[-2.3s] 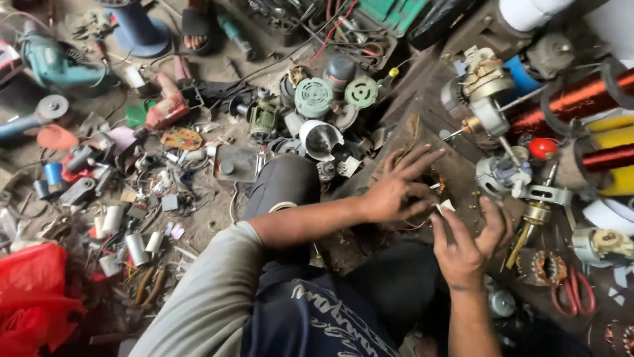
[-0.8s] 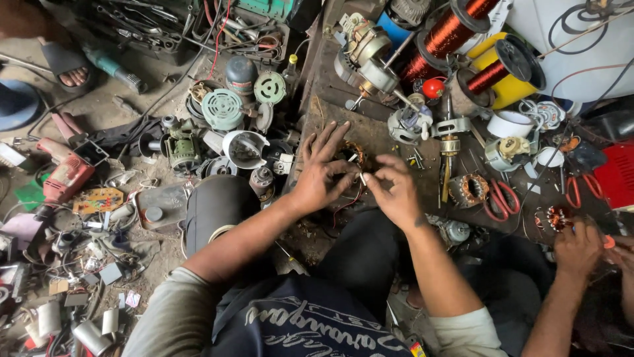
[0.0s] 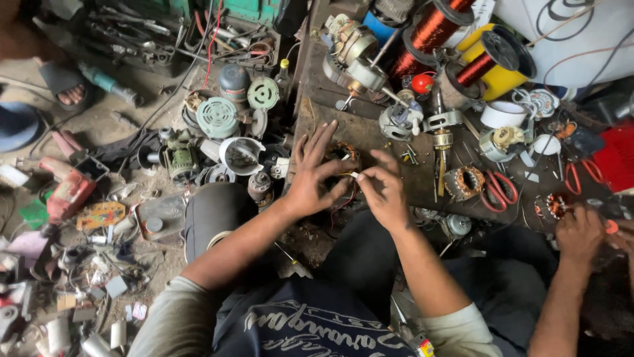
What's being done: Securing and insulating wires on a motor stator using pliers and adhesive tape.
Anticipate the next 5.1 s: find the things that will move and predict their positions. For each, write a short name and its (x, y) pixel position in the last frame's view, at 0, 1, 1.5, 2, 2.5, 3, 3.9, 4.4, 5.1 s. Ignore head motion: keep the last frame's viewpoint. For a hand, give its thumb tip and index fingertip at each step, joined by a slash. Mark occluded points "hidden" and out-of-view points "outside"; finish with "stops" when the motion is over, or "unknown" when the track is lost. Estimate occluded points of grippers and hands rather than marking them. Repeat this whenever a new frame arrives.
red-handled scissors: (497, 187) (497, 187) (477, 190) (420, 209) (323, 241) (328, 249) (332, 248) (422, 226) (507, 194)
roll of masking tape: (222, 242) (222, 242) (222, 242) (214, 241) (295, 264) (306, 269) (282, 223) (239, 200) (231, 251)
small piece of masking tape: hidden hidden hidden hidden hidden hidden (279, 248) (250, 200) (329, 237)
left hand: (349, 179)/(357, 166) (352, 174)/(354, 169) (336, 181)/(344, 154) (236, 280)/(244, 215) (293, 288)/(292, 237) (292, 257)/(299, 252) (287, 203)/(290, 202) (237, 213)/(239, 179) (325, 231)/(325, 228)
right hand: (360, 176)/(361, 178) (467, 174)/(470, 166) (471, 202)/(486, 187) unknown

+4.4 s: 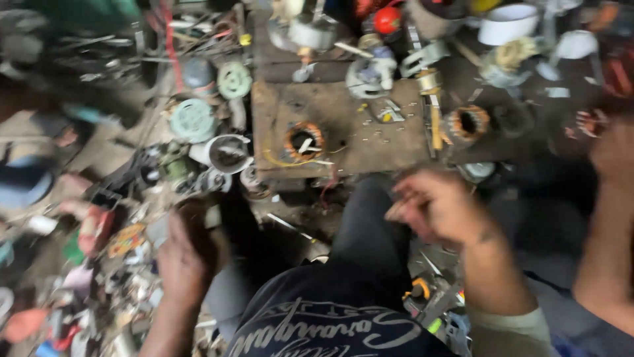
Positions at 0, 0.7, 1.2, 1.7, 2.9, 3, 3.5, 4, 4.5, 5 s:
copper-wound motor stator with lead wires: (304, 141) (304, 141) (304, 141) (291, 142) (295, 147) stops
red-handled scissors: (404, 193) (504, 123) stops
roll of masking tape: (201, 220) (213, 267) stops
small piece of masking tape: (213, 216) (308, 229) (341, 191) (338, 177) (323, 201) (317, 203) (346, 187) (337, 206) (363, 195) (340, 210)
left hand: (204, 233)/(193, 199) (302, 224)/(302, 220) (309, 198)/(296, 156) (301, 173)/(291, 151) (306, 190)/(310, 210) (306, 188)/(311, 214) (308, 200)/(311, 198) (326, 201)/(328, 198) (319, 201)/(320, 193) (326, 199)/(326, 186)
right hand: (399, 210)/(406, 196) (337, 225)/(332, 209) (346, 190)/(343, 182) (343, 179)/(338, 179) (329, 198)/(319, 189) (322, 200)/(311, 189) (351, 189)/(339, 187) (339, 204)/(334, 208) (368, 194)/(359, 200) (344, 210)/(341, 216)

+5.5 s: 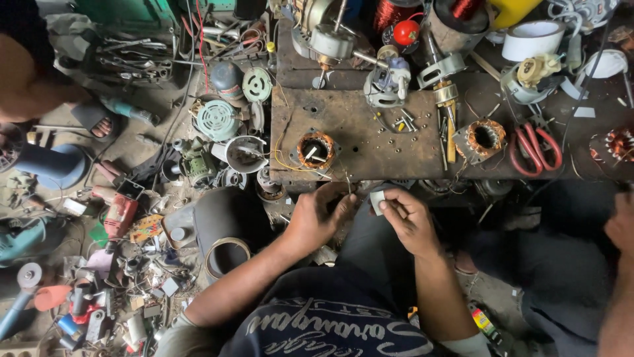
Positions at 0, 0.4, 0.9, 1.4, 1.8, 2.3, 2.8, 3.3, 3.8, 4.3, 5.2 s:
small piece of masking tape: (377, 201) (369, 183) (310, 151) (317, 144) (317, 144) (327, 148) (321, 143) (315, 138) (310, 133) (316, 138) (318, 138)
left hand: (355, 198)/(354, 190) (315, 160)/(316, 159) (308, 119)/(303, 114) (313, 132)/(313, 131) (311, 136)/(314, 132) (320, 151)/(327, 140) (303, 122)/(305, 116) (301, 133)/(309, 108) (302, 125)/(300, 127) (304, 129)/(305, 136) (310, 145)/(310, 135)
right hand: (376, 206)/(377, 199) (369, 186)/(369, 181) (311, 152)/(310, 154) (317, 142)/(319, 146) (318, 144)/(319, 147) (335, 136)/(328, 152) (325, 133)/(325, 129) (312, 127)/(316, 127) (325, 131)/(320, 120) (326, 132)/(321, 128) (323, 131)/(319, 133)

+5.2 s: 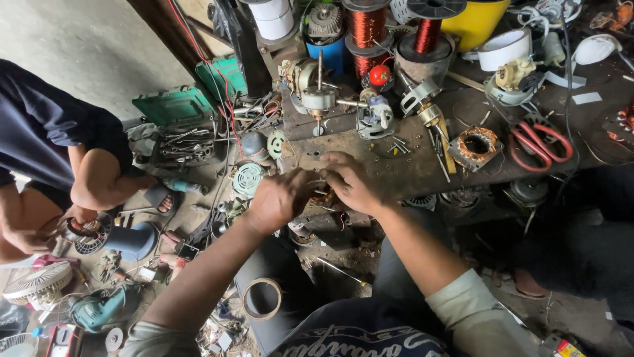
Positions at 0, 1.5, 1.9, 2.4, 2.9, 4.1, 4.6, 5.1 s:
copper-wound motor stator with lead wires: (322, 192) (322, 190) (320, 190) (320, 189) (323, 189) (290, 212) stops
red-handled scissors: (538, 144) (538, 144) (538, 144) (538, 144) (538, 144) (493, 158) (443, 203) (385, 255)
roll of masking tape: (263, 298) (263, 298) (263, 298) (263, 298) (263, 298) (263, 298) (235, 318) (278, 300)
left hand: (311, 187)/(311, 178) (312, 174)/(317, 177) (308, 175)/(315, 177) (316, 170)/(318, 172) (312, 173)/(314, 172) (231, 256)/(220, 230) (277, 325)/(249, 289) (276, 323)/(274, 288)
right hand: (324, 174)/(322, 176) (325, 173)/(321, 164) (325, 174)/(323, 174) (328, 163)/(325, 156) (325, 171)/(326, 172) (505, 173)/(498, 161) unknown

